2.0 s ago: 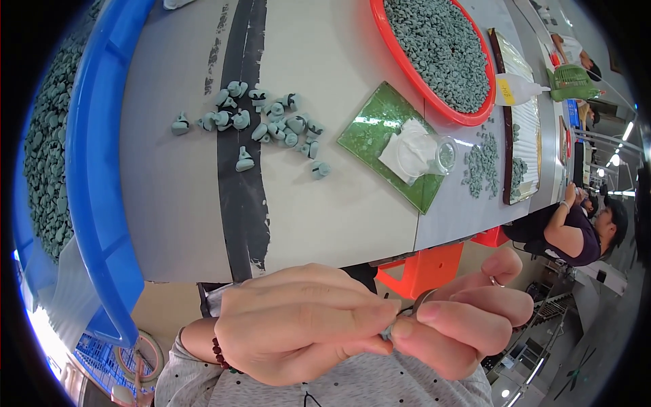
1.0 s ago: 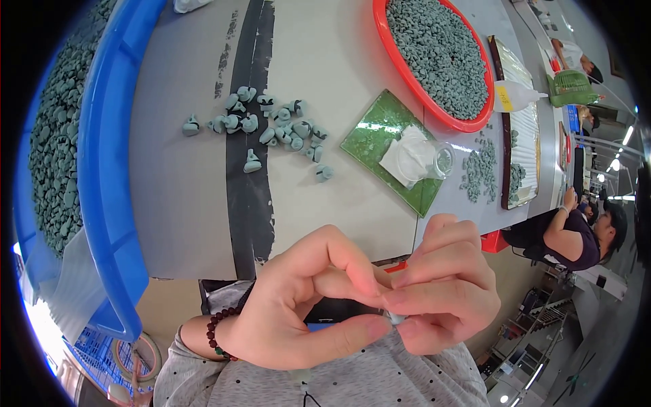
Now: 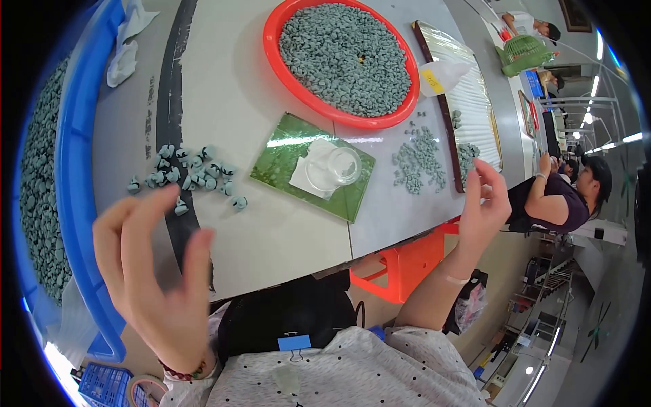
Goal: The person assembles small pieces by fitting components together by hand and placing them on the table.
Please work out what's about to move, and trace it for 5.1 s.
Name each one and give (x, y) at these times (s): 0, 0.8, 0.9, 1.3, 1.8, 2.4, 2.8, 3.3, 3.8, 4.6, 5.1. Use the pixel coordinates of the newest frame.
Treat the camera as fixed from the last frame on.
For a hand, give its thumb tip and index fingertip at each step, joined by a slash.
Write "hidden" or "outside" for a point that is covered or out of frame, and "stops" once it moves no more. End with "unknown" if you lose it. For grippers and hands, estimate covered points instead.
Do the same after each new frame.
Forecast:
grey-green toy figure body: (181, 208) (206, 292) (261, 319) (351, 318) hidden hidden hidden (311, 313) (306, 315) (297, 317) (293, 305)
tiny grey-green plastic part: hidden hidden hidden hidden hidden hidden (380, 171) (373, 169) (373, 168) (351, 323) (362, 287)
left hand: (205, 231)/(177, 208) (202, 276)/(193, 271) (248, 304)/(241, 295) (342, 323)/(354, 308) (333, 322)/(330, 320) (320, 314)/(319, 309) (297, 312)/(317, 308) (306, 322)/(318, 303) (307, 335)/(319, 314) (299, 328)/(298, 295) (290, 319)/(293, 297)
right hand: (472, 177)/(475, 165) (460, 188)/(460, 175) (461, 187)/(462, 177) (394, 304)/(405, 297) (334, 330)/(348, 319) (336, 304)/(342, 300) (378, 179)/(386, 172) (380, 180)/(387, 171) (381, 181)/(387, 171) (330, 312)/(339, 306) (351, 293)/(356, 278)

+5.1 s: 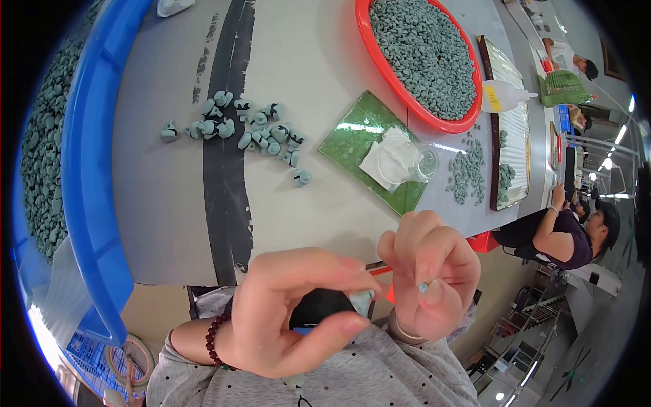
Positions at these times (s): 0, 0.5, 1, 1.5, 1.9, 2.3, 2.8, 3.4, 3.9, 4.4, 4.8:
grey-green toy figure body: (362, 301) (374, 320) (379, 323) (378, 321) (377, 318) (382, 314) (382, 310) (374, 320) (376, 319) (366, 325) (364, 350)
tiny grey-green plastic part: (423, 288) (405, 320) (385, 321) (381, 318) hidden hidden hidden hidden hidden hidden hidden
left hand: (350, 315)/(358, 292) (372, 332)/(367, 298) (369, 333)/(377, 299) (364, 333)/(377, 296) (366, 321)/(375, 292) (368, 324)/(380, 290) (354, 323)/(359, 287) (343, 321)/(337, 305) (354, 328)/(357, 311) (344, 330)/(338, 326) (338, 356)/(343, 339)
right hand: (413, 292)/(417, 278) (380, 318)/(404, 307) (366, 315)/(387, 309) (365, 313)/(388, 298) (363, 301)/(380, 295) (373, 299)/(390, 303) (369, 311)/(387, 302) (366, 324)/(377, 300) (366, 317)/(378, 296) (354, 324)/(368, 304) (345, 326)/(369, 331)

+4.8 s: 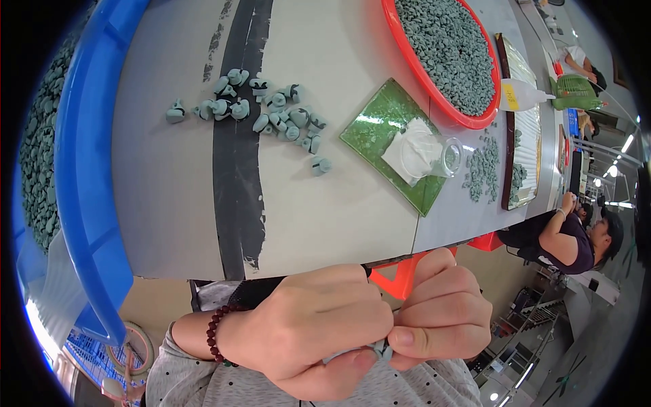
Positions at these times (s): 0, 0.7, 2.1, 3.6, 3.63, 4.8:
grey-green toy figure body: (382, 350) (377, 358) (382, 364) hidden hidden hidden
grey-green toy figure body: (321, 165) (321, 165) (321, 165) (331, 171) (336, 172) hidden
left hand: (355, 356)/(359, 338) (353, 356)/(335, 345) (368, 360)/(362, 344) (303, 187)/(318, 167) (304, 189)/(321, 169) (385, 333)/(384, 306)
right hand: (364, 325)/(392, 332) (361, 340)/(380, 339) (364, 342)/(388, 344) (544, 200)/(545, 194) (546, 207)/(547, 200) (468, 273)/(479, 265)

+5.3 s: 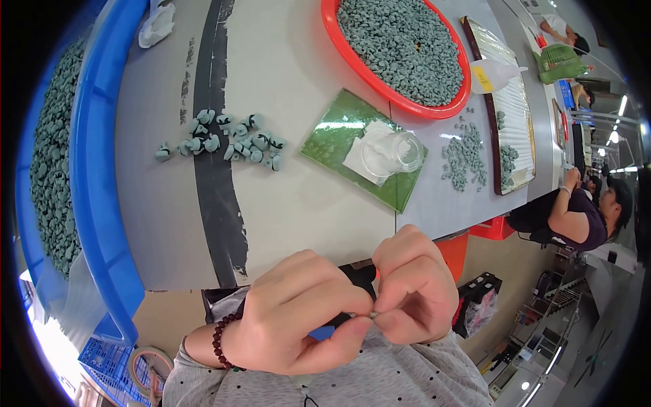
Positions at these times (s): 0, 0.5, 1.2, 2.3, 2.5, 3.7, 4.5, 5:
grey-green toy figure body: hidden hidden hidden (355, 316) (353, 317) (362, 322) (370, 320) hidden
tiny grey-green plastic part: (373, 314) hidden hidden (454, 233) (386, 333) (367, 315) hidden hidden
left hand: (352, 316)/(357, 308) (344, 329)/(355, 321) (350, 326)/(363, 310) (341, 338)/(348, 303) (339, 335)/(340, 295) (348, 336)/(352, 304) (350, 329)/(356, 299) (346, 320)/(361, 300)
right hand: (363, 314)/(375, 303) (363, 320)/(375, 310) (413, 251)/(432, 248) (445, 227)/(460, 217) (377, 309)/(384, 322) (357, 320)/(365, 319) (370, 305)/(376, 312) (367, 310)/(378, 307)

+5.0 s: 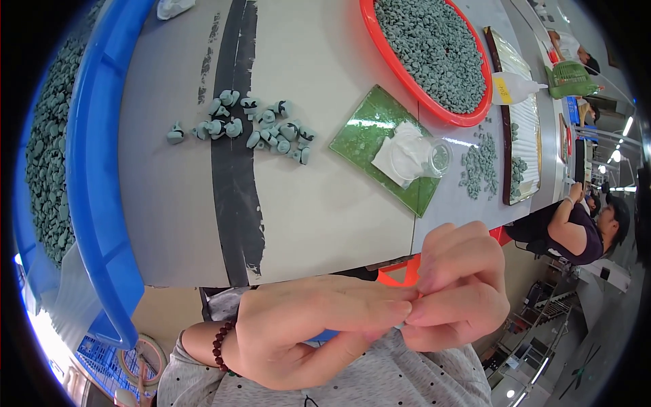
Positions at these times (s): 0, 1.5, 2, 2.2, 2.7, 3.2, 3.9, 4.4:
grey-green toy figure body: hidden (401, 333) (401, 344) (403, 339) (395, 337) (391, 342) (390, 343) (388, 348)
left hand: (367, 323)/(389, 304) (366, 332)/(388, 315) (376, 343)/(391, 324) (380, 348)/(385, 324) (389, 343)/(381, 317) (390, 336)/(385, 318) (385, 331)/(387, 322) (362, 347)/(396, 330)
right hand: (388, 313)/(406, 311) (383, 328)/(406, 332) (394, 328)/(404, 344) (384, 327)/(404, 326) (363, 343)/(396, 325) (369, 331)/(395, 332) (373, 343)/(397, 338) (375, 357)/(394, 343)

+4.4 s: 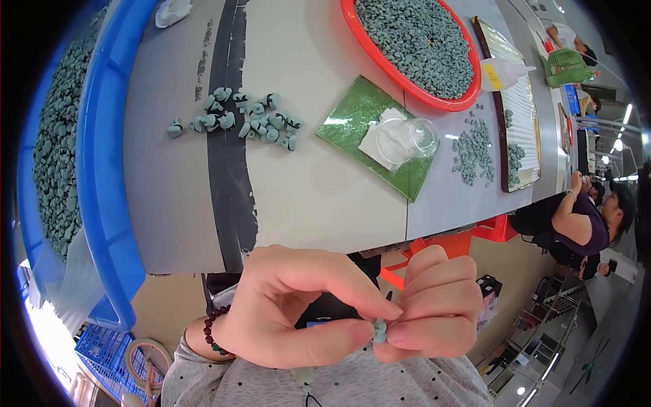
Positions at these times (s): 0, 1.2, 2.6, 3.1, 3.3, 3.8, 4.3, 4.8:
grey-green toy figure body: (379, 331) (390, 317) hidden hidden hidden hidden hidden hidden
grey-green toy figure body: (199, 124) (199, 124) (263, 288) (385, 295) hidden hidden hidden (398, 305)
tiny grey-green plastic part: hidden hidden (469, 162) (454, 173) (413, 320) (392, 313) (395, 315) (405, 307)
left hand: (354, 331)/(386, 310) (375, 331)/(371, 303) (253, 279)/(239, 271) (359, 317)/(378, 302) (379, 312)/(396, 289) (379, 316)/(375, 306) (379, 319)/(381, 306) (383, 313)/(383, 298)
right hand: (366, 341)/(384, 325) (373, 305)/(394, 306) (479, 175)/(481, 167) (456, 191)/(459, 187) (406, 315)/(415, 304) (380, 323)/(396, 303) (394, 319)/(405, 296) (400, 305)/(413, 288)

